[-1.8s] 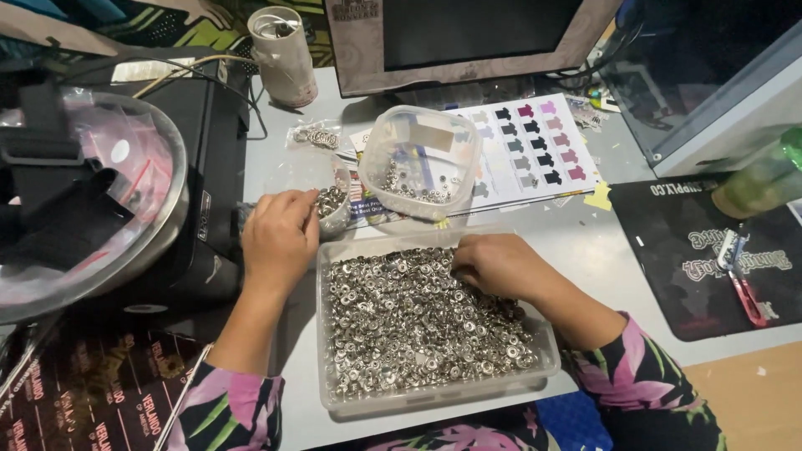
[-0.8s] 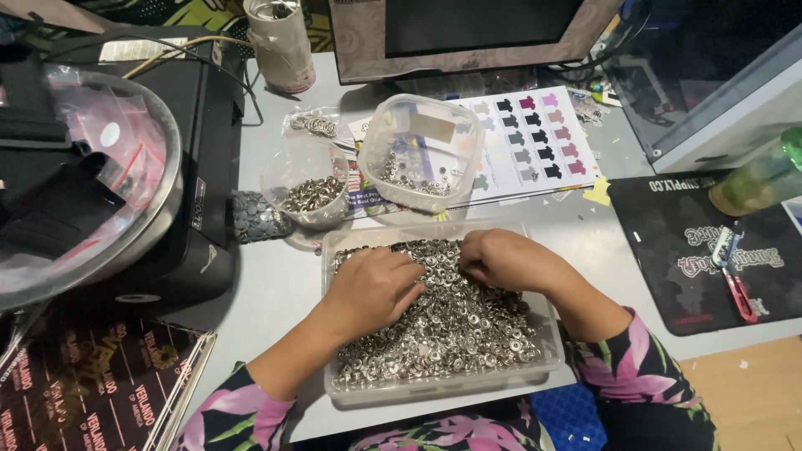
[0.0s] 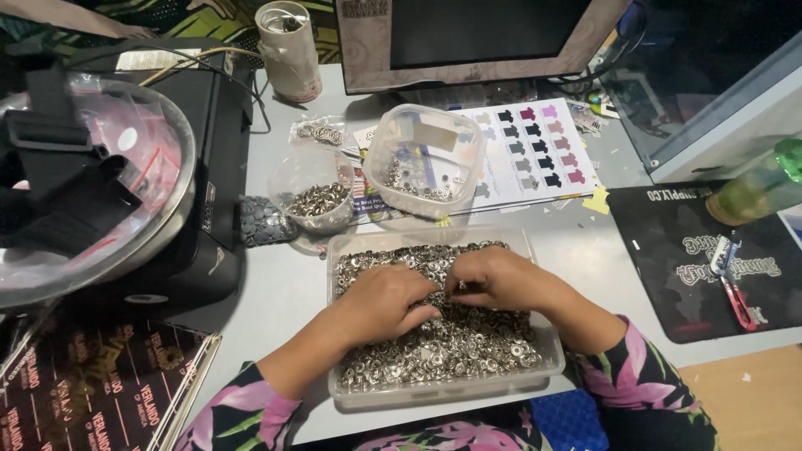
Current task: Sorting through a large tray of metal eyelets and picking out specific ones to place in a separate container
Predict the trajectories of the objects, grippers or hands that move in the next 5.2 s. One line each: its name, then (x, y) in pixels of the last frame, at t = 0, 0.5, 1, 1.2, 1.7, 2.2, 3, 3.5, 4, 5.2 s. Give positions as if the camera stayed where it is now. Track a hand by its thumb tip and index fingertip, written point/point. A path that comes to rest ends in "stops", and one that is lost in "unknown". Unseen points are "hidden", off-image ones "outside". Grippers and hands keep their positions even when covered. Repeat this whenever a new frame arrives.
left hand: (439, 305)/(435, 296) (412, 259)/(408, 260) (325, 197)/(320, 198) (393, 231)/(389, 228) (423, 274)/(415, 273) (324, 203)/(318, 204) (428, 285)/(419, 293) (422, 280)/(418, 291) (315, 196)/(311, 196) (450, 289)/(454, 274)
right hand: (453, 295)/(450, 293) (465, 259)/(454, 254) (466, 279)/(460, 277) (453, 253)/(448, 252) (469, 278)/(466, 275) (484, 282)/(480, 287) (458, 297)/(459, 296) (485, 310)/(481, 305) (473, 297)/(472, 298) (458, 273)/(451, 262)

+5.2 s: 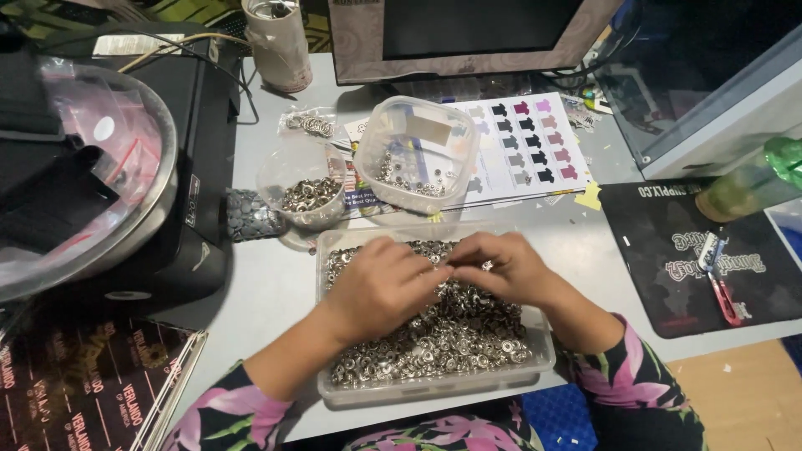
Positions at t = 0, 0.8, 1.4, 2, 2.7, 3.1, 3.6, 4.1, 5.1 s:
left hand: (444, 288)/(448, 273) (313, 197)/(322, 192) (325, 197)/(316, 179) (434, 290)/(424, 288) (418, 278)/(407, 279) (414, 277)/(407, 277) (412, 274)/(407, 275) (318, 195)/(312, 192) (443, 291)/(435, 281)
right hand: (452, 272)/(445, 260) (498, 267)/(489, 278) (476, 273)/(469, 266) (456, 290)/(460, 290) (506, 265)/(506, 271) (499, 264)/(499, 274) (472, 264)/(464, 258) (475, 261)/(467, 258) (450, 287)/(439, 286)

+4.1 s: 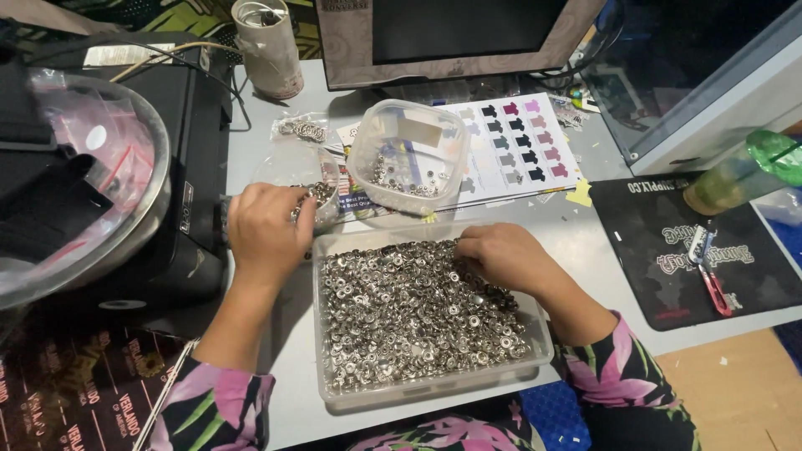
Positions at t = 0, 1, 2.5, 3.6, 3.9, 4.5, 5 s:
small silver metal eyelet: hidden hidden hidden (417, 283) (420, 285) (278, 206) hidden
left hand: (312, 200)/(305, 197) (438, 291)/(430, 282) (292, 193)/(290, 194) (419, 280)/(405, 277) (421, 281)/(409, 281) (295, 191)/(288, 192) (296, 191)/(295, 197)
right hand: (469, 261)/(462, 258) (445, 287)/(434, 286) (476, 245)/(465, 252) (419, 287)/(419, 281) (424, 290)/(424, 281) (467, 264)/(464, 262) (455, 291)/(442, 279)

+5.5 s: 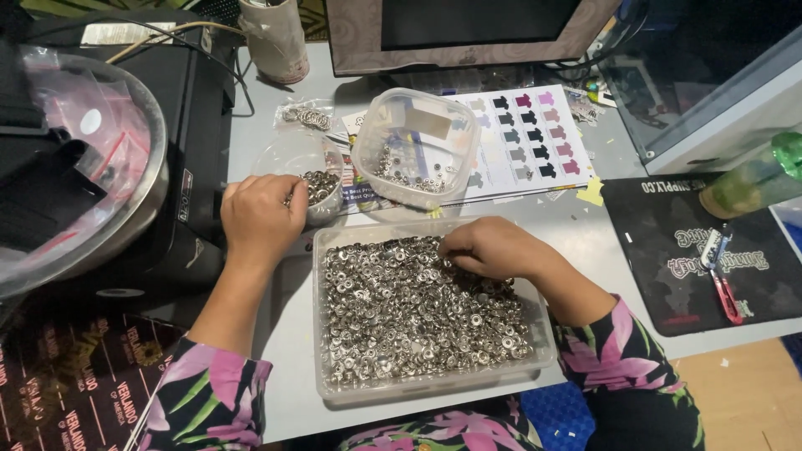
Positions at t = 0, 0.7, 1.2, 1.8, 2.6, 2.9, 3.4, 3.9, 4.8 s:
left hand: (301, 184)/(299, 188) (302, 183)/(299, 190) (301, 185)/(299, 190) (373, 248)/(382, 242) (362, 272)/(364, 280) (369, 269)/(373, 271) (376, 312)/(386, 311) (387, 274)/(385, 283) (406, 301)/(414, 294)
right hand: (452, 259)/(442, 255) (458, 286)/(452, 281) (453, 279)/(453, 275) (481, 269)/(477, 264) (451, 286)/(437, 290) (469, 319)/(451, 318) (460, 267)/(456, 267) (455, 267)/(462, 264) (458, 322)/(446, 315)

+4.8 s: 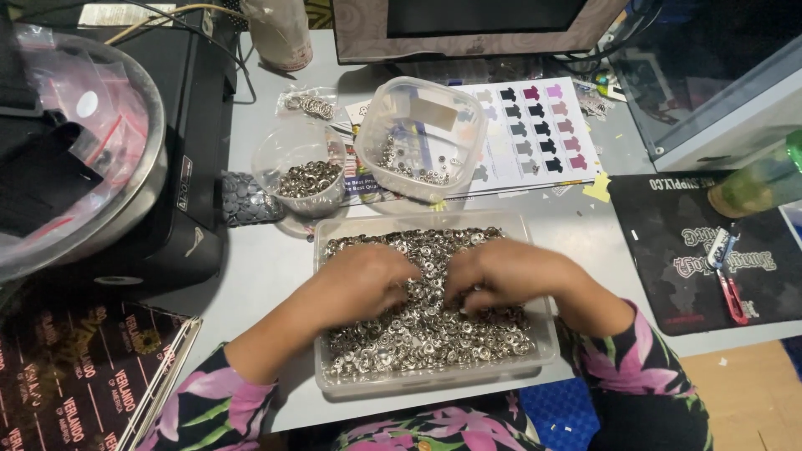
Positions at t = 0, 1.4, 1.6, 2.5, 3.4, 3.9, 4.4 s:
left hand: (407, 289)/(415, 283) (396, 276)/(400, 277) (379, 267)/(385, 270) (378, 276)/(384, 281) (357, 279)/(369, 281) (384, 271)/(400, 261) (382, 312)/(387, 313)
right hand: (459, 312)/(447, 305) (464, 282)/(448, 286) (464, 261)/(448, 261) (467, 273)/(460, 277) (468, 283)/(458, 286) (449, 262)/(442, 260) (459, 320)/(419, 308)

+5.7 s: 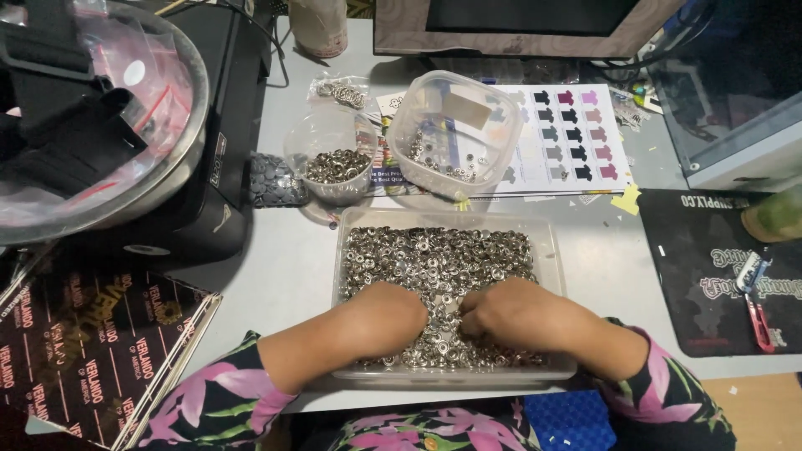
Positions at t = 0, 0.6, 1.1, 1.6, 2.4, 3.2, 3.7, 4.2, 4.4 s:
left hand: (405, 326)/(397, 332) (407, 266)/(410, 276) (415, 246)/(435, 246) (396, 270)/(406, 249) (419, 258)/(431, 257) (409, 297)/(423, 276) (401, 286)/(417, 275) (417, 276)/(436, 271) (404, 292)/(422, 283)
right hand: (487, 333)/(477, 334) (474, 257)/(466, 254) (478, 245)/(466, 243) (484, 261)/(470, 249) (466, 277)/(456, 278) (521, 280)/(491, 256) (492, 275)/(480, 269) (502, 302)/(488, 295) (506, 322)/(481, 310)

